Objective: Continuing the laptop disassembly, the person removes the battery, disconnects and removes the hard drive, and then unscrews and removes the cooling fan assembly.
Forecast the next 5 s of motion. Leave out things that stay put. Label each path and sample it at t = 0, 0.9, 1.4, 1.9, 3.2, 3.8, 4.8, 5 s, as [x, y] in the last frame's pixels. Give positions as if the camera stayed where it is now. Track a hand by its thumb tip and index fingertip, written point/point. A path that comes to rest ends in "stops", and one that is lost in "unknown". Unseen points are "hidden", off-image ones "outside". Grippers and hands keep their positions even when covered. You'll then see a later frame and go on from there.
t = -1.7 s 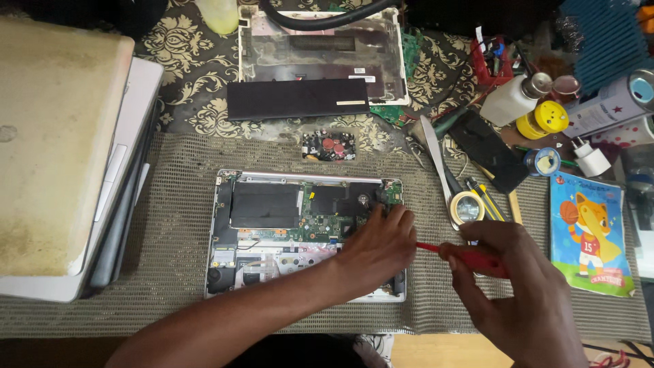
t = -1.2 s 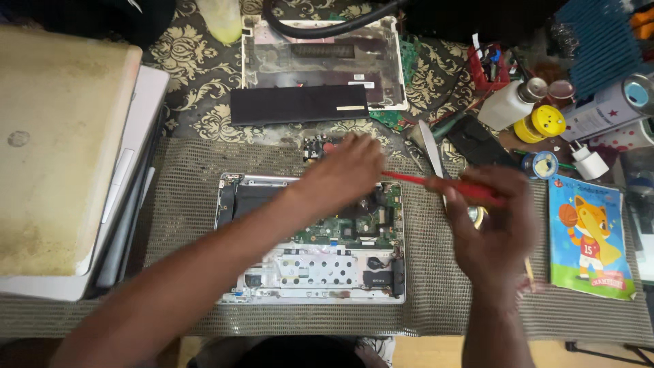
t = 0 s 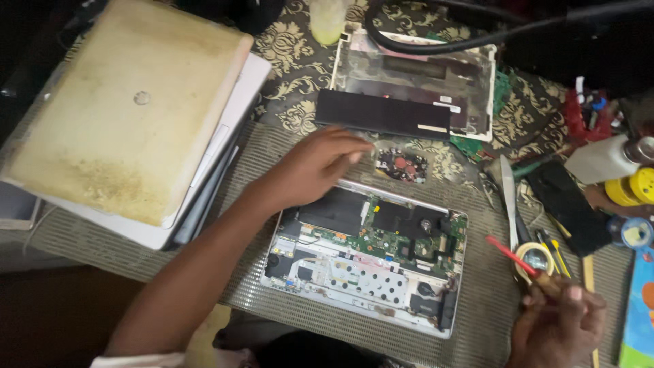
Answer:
red screwdriver with amber handle: [539, 276] [518, 234] [361, 167] [348, 139] [302, 139] [305, 123] stops
left hand: [359, 160]/[377, 149] [271, 234]/[275, 219] [268, 236]/[275, 211] [267, 236]/[274, 211] [268, 236]/[275, 209] [269, 236]/[275, 210] [264, 211]/[269, 181] [294, 174]/[301, 157]
right hand: [573, 289]/[565, 293] [541, 273]/[555, 258] [395, 141]/[400, 121] [376, 111]/[383, 94] [303, 129]/[293, 100] [294, 94]/[313, 95] [308, 111]/[311, 92] [295, 97]/[311, 86]

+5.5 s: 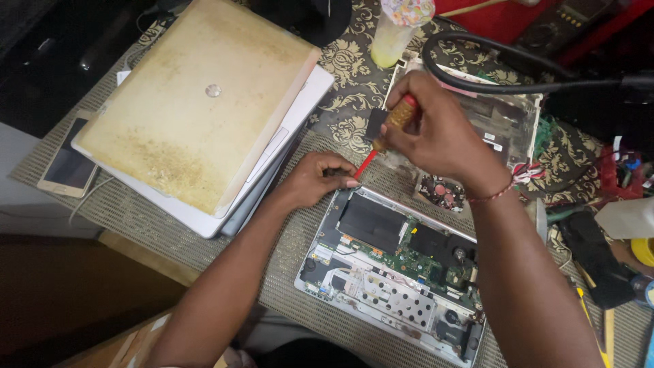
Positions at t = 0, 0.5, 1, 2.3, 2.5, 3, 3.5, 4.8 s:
red screwdriver with amber handle: [383, 141] [386, 140] [385, 145] [388, 143] [391, 143] [408, 148] [459, 186] [486, 177]
left hand: [355, 184]/[357, 175] [349, 175]/[359, 167] [346, 178]/[359, 169] [345, 177]/[356, 177] [344, 179]/[356, 177] [350, 185]/[351, 187] [359, 177]/[355, 177] [333, 178]/[342, 177]
right hand: [384, 131]/[393, 110] [382, 140]/[389, 98] [385, 133]/[389, 112] [388, 135]/[399, 104] [394, 135]/[403, 101] [417, 140]/[431, 104] [484, 179]/[512, 158] [520, 177]/[560, 164]

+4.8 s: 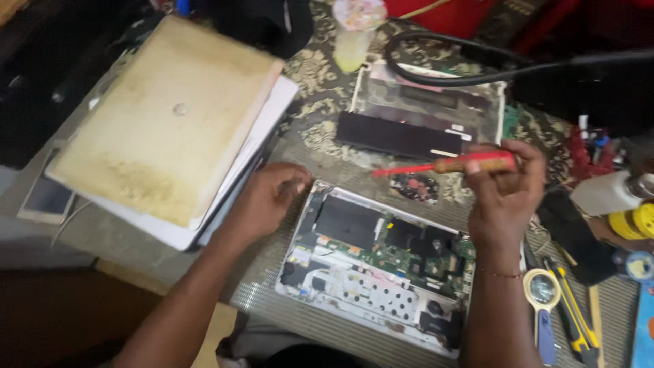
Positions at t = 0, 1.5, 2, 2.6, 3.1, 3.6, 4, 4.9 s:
red screwdriver with amber handle: [442, 166] [291, 218] [281, 219] [308, 200] [305, 201] [299, 200] [298, 202] [298, 206]
left hand: [298, 182]/[308, 180] [298, 225]/[300, 201] [296, 225]/[300, 201] [301, 236]/[303, 231] [304, 238]/[313, 221] [303, 239]/[308, 234] [297, 231]/[293, 242] [307, 241]/[303, 229]
right hand: [472, 162]/[508, 146] [294, 225]/[281, 198] [258, 223]/[268, 205] [287, 191]/[302, 167] [288, 202]/[287, 175] [284, 211]/[280, 183] [291, 209]/[286, 195] [281, 209]/[284, 194]

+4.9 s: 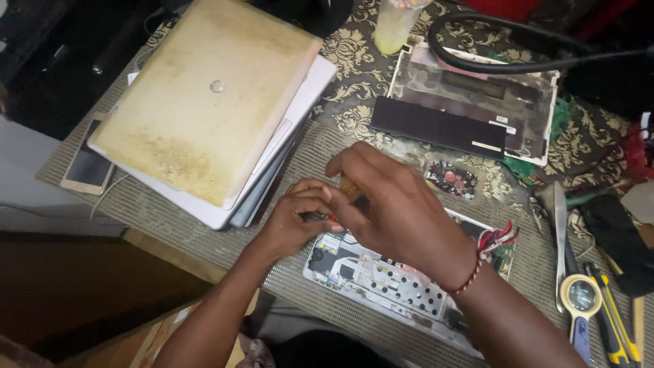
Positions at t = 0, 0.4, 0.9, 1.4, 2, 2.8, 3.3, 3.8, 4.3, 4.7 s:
red screwdriver with amber handle: [345, 192] [338, 193] [342, 190] [341, 198] [359, 191] [374, 192] [400, 197] [386, 200] [451, 196] [501, 208]
left hand: [340, 228]/[337, 216] [342, 230]/[335, 215] [330, 224]/[338, 212] [338, 230]/[331, 214] [325, 214]/[335, 205] [327, 226]/[333, 221] [327, 225]/[333, 225] [334, 226]/[331, 226] [306, 222]/[328, 229] [307, 232]/[330, 228]
right hand: [328, 194]/[332, 179] [325, 194]/[323, 176] [326, 195]/[319, 164] [324, 204]/[325, 180] [351, 192]/[347, 149] [374, 186]/[387, 140] [402, 192]/[421, 146] [387, 196]/[400, 152] [470, 184]/[501, 149] [534, 197]/[573, 178]

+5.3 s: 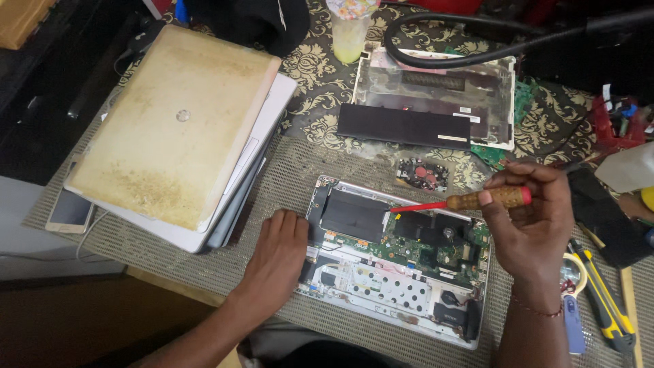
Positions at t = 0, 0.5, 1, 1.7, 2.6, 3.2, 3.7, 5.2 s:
red screwdriver with amber handle: [457, 202] [454, 203] [539, 184] [554, 183] [518, 167] [509, 167] [505, 167] [494, 165]
left hand: [272, 251]/[304, 237] [277, 254]/[310, 238] [402, 168]/[404, 179] [379, 147]/[388, 151] [321, 172]/[322, 184] [323, 174]/[316, 182] [327, 183]/[317, 183] [322, 177]/[326, 158]
right hand: [485, 190]/[514, 171] [479, 192]/[508, 172] [586, 184]/[623, 183] [608, 185]/[637, 188] [537, 181]/[534, 164] [529, 183]/[531, 167] [527, 183]/[529, 166] [516, 191]/[528, 164]

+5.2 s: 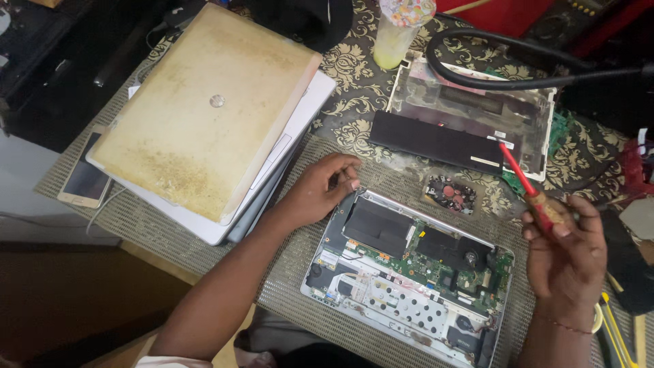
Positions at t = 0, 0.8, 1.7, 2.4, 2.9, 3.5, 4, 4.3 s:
red screwdriver with amber handle: [534, 197] [499, 239] [375, 267] [367, 263] [369, 263] [374, 262] [369, 269] [361, 281]
left hand: [356, 184]/[361, 165] [358, 184]/[364, 171] [354, 183]/[358, 176] [354, 184]/[358, 176] [351, 183]/[359, 165] [312, 316]/[328, 283] [325, 318]/[330, 279] [310, 293]/[310, 265]
right hand: [556, 228]/[572, 201] [549, 237]/[576, 222] [383, 278]/[393, 246] [373, 274]/[380, 244] [376, 273]/[387, 244] [380, 272]/[394, 242] [372, 283]/[378, 254] [345, 292]/[352, 275]

